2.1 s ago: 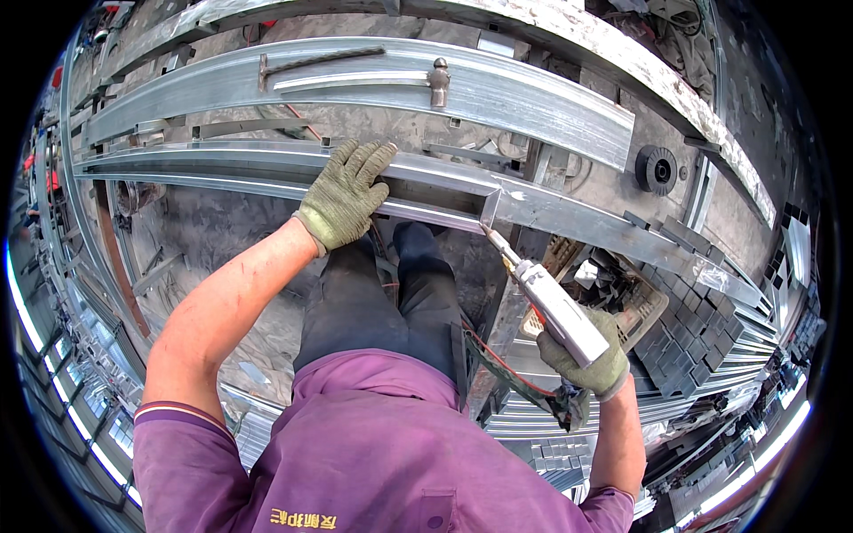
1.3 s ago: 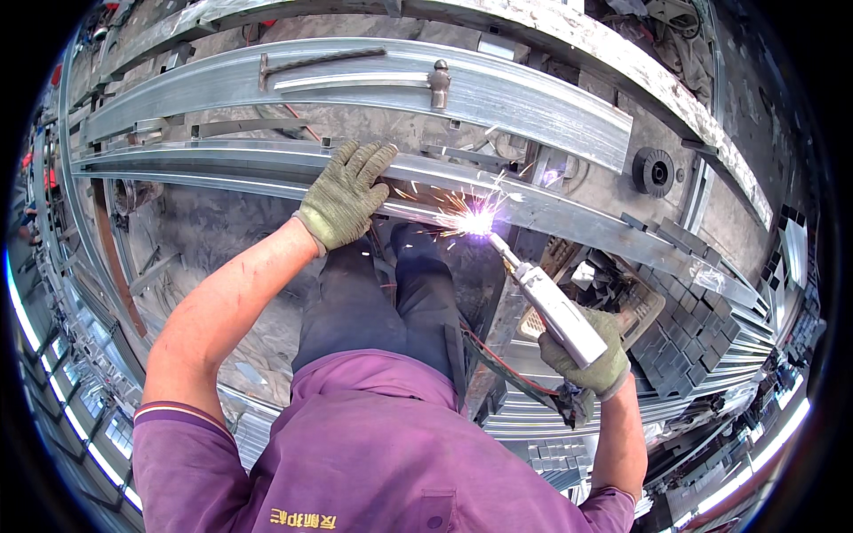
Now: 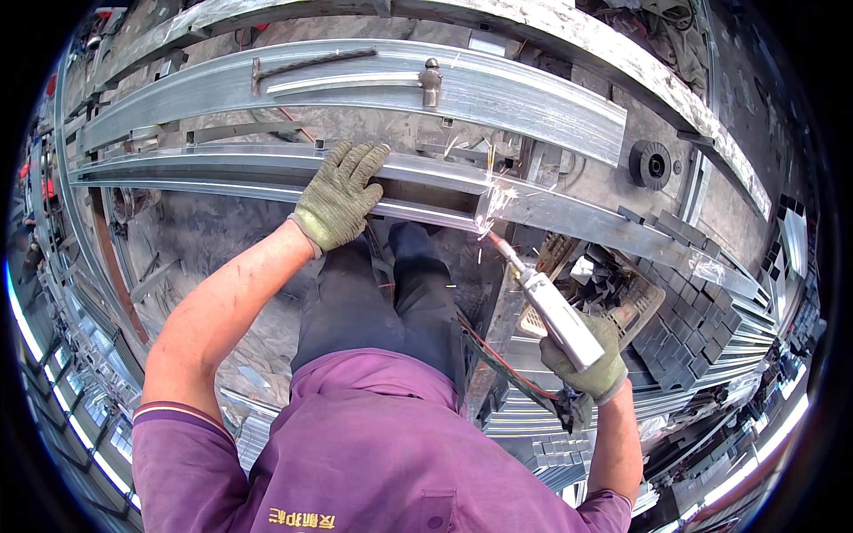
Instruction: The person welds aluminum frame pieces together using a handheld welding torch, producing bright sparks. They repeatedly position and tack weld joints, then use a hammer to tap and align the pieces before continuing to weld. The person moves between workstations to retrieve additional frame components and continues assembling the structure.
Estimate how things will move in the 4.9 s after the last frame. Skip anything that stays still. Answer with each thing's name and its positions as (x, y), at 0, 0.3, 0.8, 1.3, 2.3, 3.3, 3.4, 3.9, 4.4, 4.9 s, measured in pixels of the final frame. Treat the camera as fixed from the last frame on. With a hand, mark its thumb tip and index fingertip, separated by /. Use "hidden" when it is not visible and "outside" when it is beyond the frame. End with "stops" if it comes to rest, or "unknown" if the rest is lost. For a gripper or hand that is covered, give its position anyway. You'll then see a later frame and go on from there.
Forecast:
silver handheld welding torch: (557, 313) (572, 312) (497, 318) (485, 311) (479, 308) (468, 259) (454, 230) (412, 190) (382, 250) (278, 220)
left hand: (362, 218)/(373, 192) (361, 218)/(372, 195) (361, 215)/(373, 193) (367, 212)/(377, 190) (368, 215)/(378, 190) (399, 197)/(403, 172) (366, 210)/(367, 181) (430, 293)/(445, 247) (416, 304)/(431, 281) (341, 294)/(347, 279)
right hand: (549, 346)/(551, 320) (543, 343)/(553, 327) (470, 341)/(482, 328) (458, 330)/(467, 324) (451, 325)/(461, 318) (433, 271)/(447, 239) (422, 256)/(436, 229) (372, 222)/(384, 183) (339, 263)/(353, 225) (249, 288)/(248, 253)

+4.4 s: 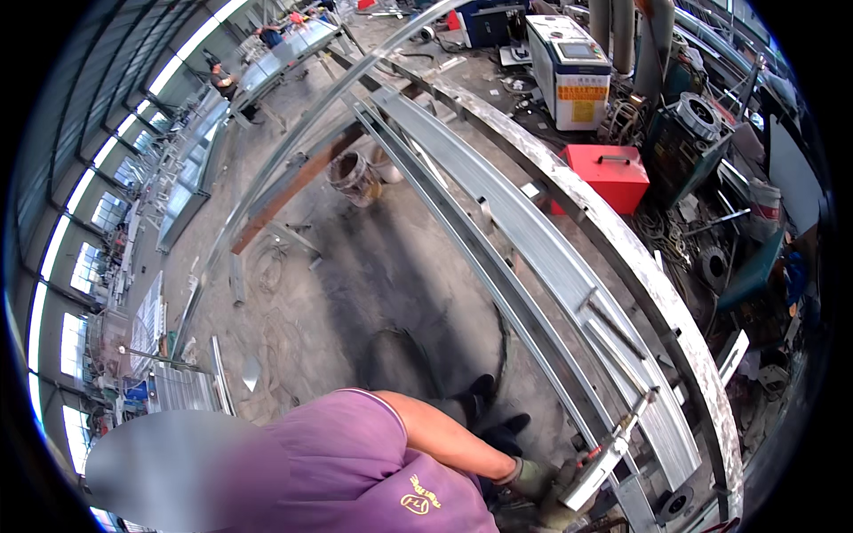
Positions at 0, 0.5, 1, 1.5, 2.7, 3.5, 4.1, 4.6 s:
silver handheld welding torch: (598, 469) (551, 405) (454, 336) (454, 303) (371, 149) (414, 102) (403, 123) (403, 127)
ball-peen hammer with silver handle: (626, 369) (626, 369) (621, 369) (684, 419) (433, 142) (420, 120) stops
left hand: (548, 501)/(560, 494) (525, 469)/(538, 464) (462, 390)/(469, 385) (463, 351)/(465, 349) (389, 158)/(391, 163) (388, 131)/(395, 138) (398, 105)/(384, 114) (394, 108)/(382, 109)
right hand: (567, 459)/(590, 447) (527, 435)/(537, 413) (633, 359)/(620, 374) (690, 399)/(680, 401) (436, 153)/(447, 156) (392, 112)/(400, 110) (389, 134)/(396, 132) (389, 138)/(399, 138)

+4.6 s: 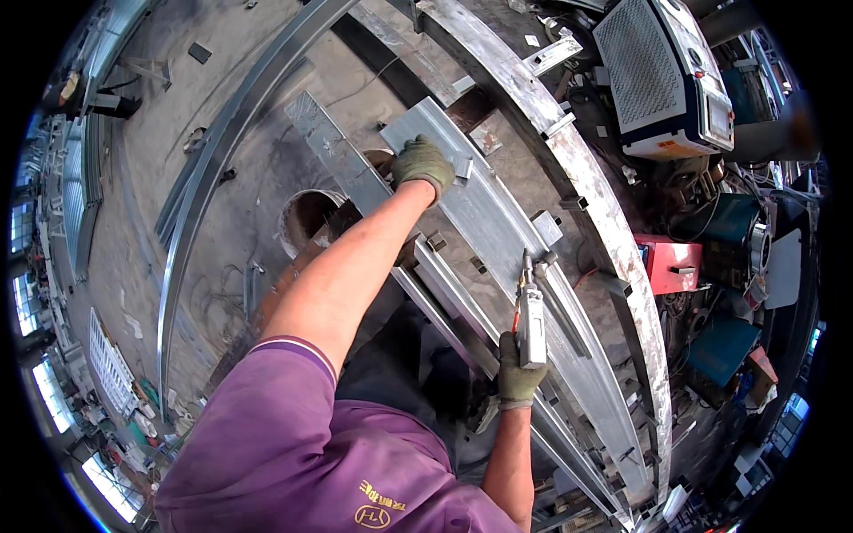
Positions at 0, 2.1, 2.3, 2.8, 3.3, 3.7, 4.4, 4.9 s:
silver handheld welding torch: (532, 320) (541, 320) (552, 330) (605, 349) (596, 323) stops
ball-peen hammer with silver handle: (560, 293) (560, 293) (560, 293) (560, 293) (560, 293) (560, 293) (517, 274) (447, 276)
small metal end cap piece: (460, 169) (405, 238) (403, 233) (404, 231) (402, 231) (403, 233) (413, 236) (413, 236)
left hand: (461, 168)/(421, 148) (416, 266)/(405, 254) (414, 261)/(402, 246) (401, 254)/(391, 243) (404, 250)/(393, 240) (404, 252)/(394, 242) (416, 254)/(407, 242) (417, 254)/(405, 235)
right hand: (504, 338)/(520, 334) (516, 335)/(524, 329) (522, 344)/(536, 332) (585, 346)/(586, 349) (568, 343)/(566, 348) (560, 339)/(566, 337) (511, 267)/(514, 260) (438, 275)/(441, 255)

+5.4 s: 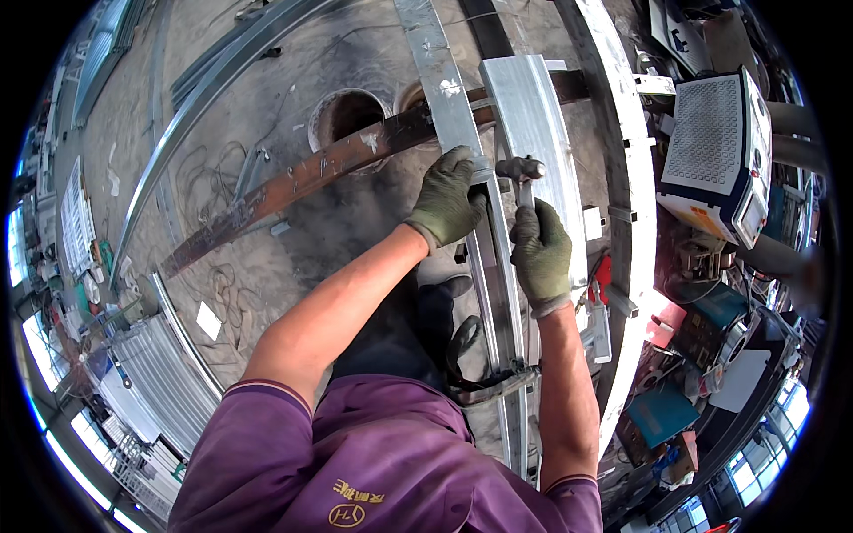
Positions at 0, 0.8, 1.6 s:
ball-peen hammer with silver handle: (529, 216) (525, 216) (515, 296)
right hand: (523, 211)/(523, 206) (513, 205)/(520, 196) (498, 290)/(506, 276)

